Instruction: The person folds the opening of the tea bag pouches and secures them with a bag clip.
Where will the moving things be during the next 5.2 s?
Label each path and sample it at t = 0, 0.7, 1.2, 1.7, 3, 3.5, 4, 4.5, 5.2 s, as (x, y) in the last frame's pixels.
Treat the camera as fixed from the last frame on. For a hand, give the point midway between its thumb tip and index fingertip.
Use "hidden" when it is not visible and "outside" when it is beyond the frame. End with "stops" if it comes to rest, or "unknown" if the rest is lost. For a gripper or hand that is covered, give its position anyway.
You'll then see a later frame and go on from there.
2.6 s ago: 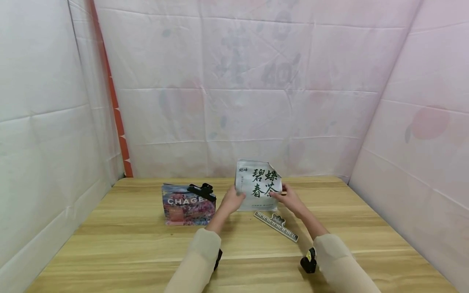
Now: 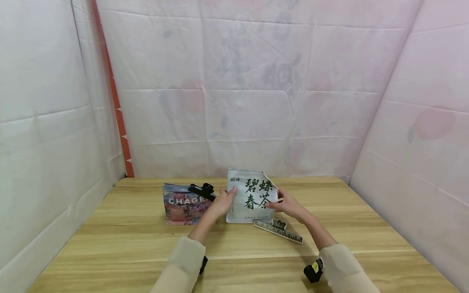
left hand: (235, 189) (247, 170) (271, 176) (271, 178) (270, 177) (269, 176) (266, 175) (262, 175) (263, 177)
right hand: (277, 204) (283, 185) (279, 183) (276, 185) (279, 189) (280, 189) (275, 188) (272, 188) (265, 183)

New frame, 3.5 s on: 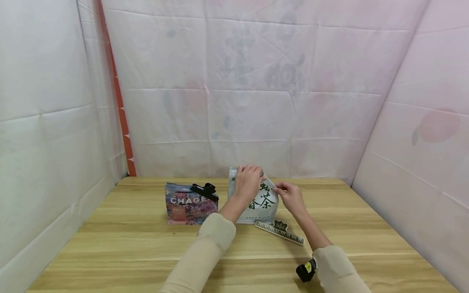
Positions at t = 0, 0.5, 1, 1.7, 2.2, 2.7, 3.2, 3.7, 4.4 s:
left hand: (272, 177) (268, 175) (265, 176) (265, 177) (265, 176) (265, 179) stops
right hand: (282, 190) (278, 188) (274, 189) (268, 183) (268, 184) (269, 184) (272, 188) stops

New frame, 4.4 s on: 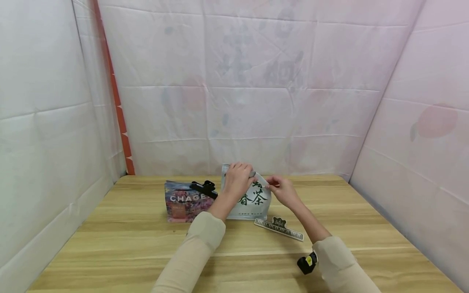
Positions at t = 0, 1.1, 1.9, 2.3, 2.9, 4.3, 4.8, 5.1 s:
piano-key patterned bag clip: (278, 227) (278, 227) (279, 228) (279, 227) (281, 220) (279, 174) (271, 168) (264, 171)
right hand: (273, 186) (273, 185) (286, 226) (287, 225) (287, 218) (294, 175) (288, 171) (281, 172)

